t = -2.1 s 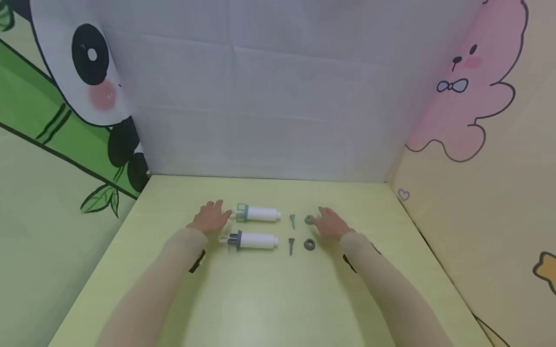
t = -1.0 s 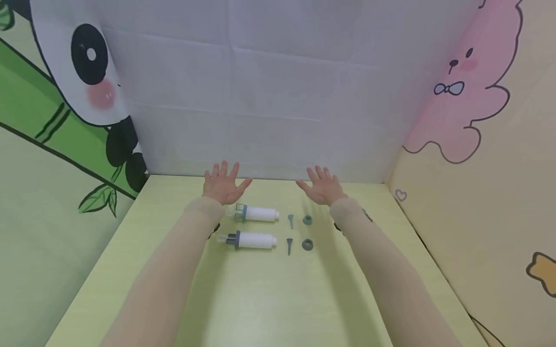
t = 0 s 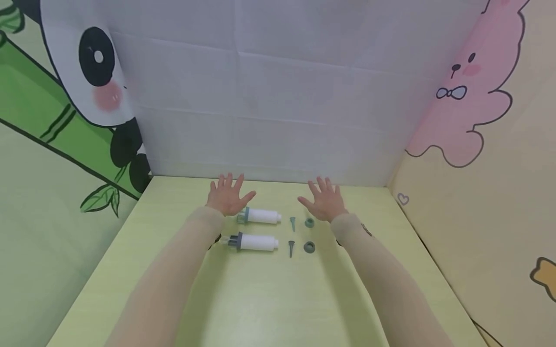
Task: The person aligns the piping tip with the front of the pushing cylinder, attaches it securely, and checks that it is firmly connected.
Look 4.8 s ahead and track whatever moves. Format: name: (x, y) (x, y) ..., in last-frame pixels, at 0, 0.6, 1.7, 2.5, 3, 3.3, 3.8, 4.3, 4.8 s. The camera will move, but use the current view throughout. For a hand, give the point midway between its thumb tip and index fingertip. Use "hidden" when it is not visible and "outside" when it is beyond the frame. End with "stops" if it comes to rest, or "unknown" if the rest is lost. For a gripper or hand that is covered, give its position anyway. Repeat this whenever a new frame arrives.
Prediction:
gray piping tip: (291, 248) (291, 248) (291, 249) (291, 245) (292, 239) (293, 236) (295, 230) (297, 227) (302, 226)
gray coupler ring: (309, 248) (309, 248) (307, 247) (310, 245) (307, 239) (305, 238) (302, 234) (303, 230) (302, 226)
left hand: (241, 184) (253, 208) (284, 240) (281, 237) (281, 231) (281, 229) (286, 223) stops

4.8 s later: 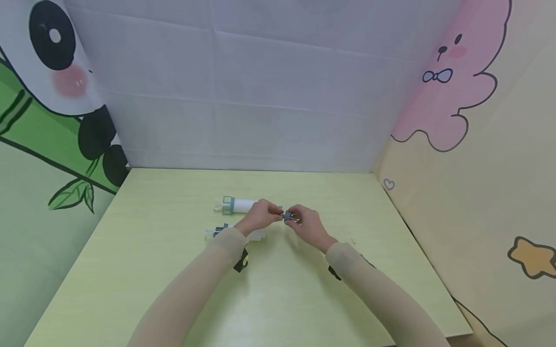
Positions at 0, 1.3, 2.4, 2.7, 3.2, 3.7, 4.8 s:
white piping cylinder with gray plunger: (232, 230) (232, 230) (232, 230) (239, 234) (240, 232) (244, 224) (246, 222)
gray coupler ring: (287, 216) (286, 214) (282, 217) (281, 218) (281, 220) (279, 220) (273, 221)
left hand: (276, 214) (276, 214) (241, 216) (234, 229) (233, 232) (237, 225) (241, 222)
right hand: (278, 216) (276, 214) (272, 217) (271, 218) (271, 220) (269, 220) (264, 223)

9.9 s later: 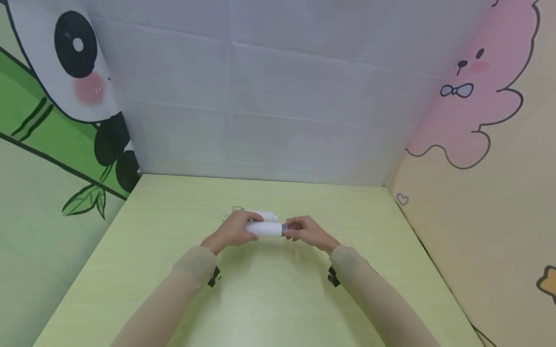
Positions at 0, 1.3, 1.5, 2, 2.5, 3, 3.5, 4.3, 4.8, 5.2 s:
white piping cylinder with gray plunger: (260, 228) (257, 233) (259, 235) (257, 239) (259, 245) (259, 245) (259, 246) (263, 244) (265, 243) (276, 236)
gray piping tip: (294, 229) (291, 232) (292, 232) (289, 236) (290, 242) stops
gray coupler ring: (285, 229) (282, 231) (283, 232) (281, 236) (282, 243) stops
left hand: (254, 229) (251, 233) (252, 233) (250, 238) (251, 243) (251, 244) (253, 245) (259, 239) (260, 239) (268, 229)
right hand: (276, 229) (271, 234) (273, 235) (270, 239) (271, 243) (271, 245) (271, 245) (275, 241) (276, 240) (283, 229)

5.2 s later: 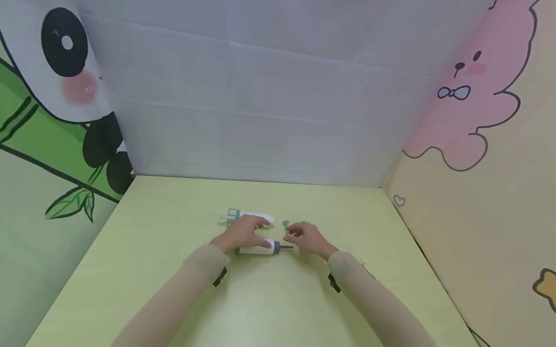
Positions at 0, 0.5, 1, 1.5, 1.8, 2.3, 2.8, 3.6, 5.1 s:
teal piping tip: (286, 226) (286, 226) (286, 226) (288, 230) (289, 229) (288, 233) (286, 212) (279, 207) (288, 213)
teal coupler ring: (304, 226) (304, 226) (304, 226) (304, 226) (304, 225) (305, 229) (301, 223) (292, 213) (282, 213)
left hand: (263, 234) (277, 216) (279, 206) (283, 218) (281, 222) (280, 223) (274, 204) (268, 199) (272, 209)
right hand: (278, 233) (288, 220) (292, 217) (294, 220) (294, 225) (295, 227) (293, 220) (282, 212) (274, 212)

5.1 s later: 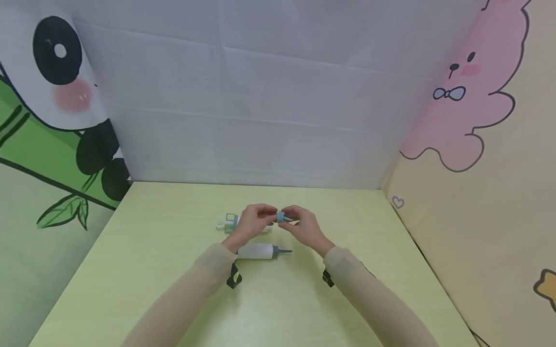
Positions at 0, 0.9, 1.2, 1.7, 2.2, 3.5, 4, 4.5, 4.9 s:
white piping cylinder with teal plunger: (236, 222) (236, 222) (236, 222) (236, 222) (251, 222) stops
left hand: (270, 213) (267, 216) (265, 217) (260, 216) (247, 219) stops

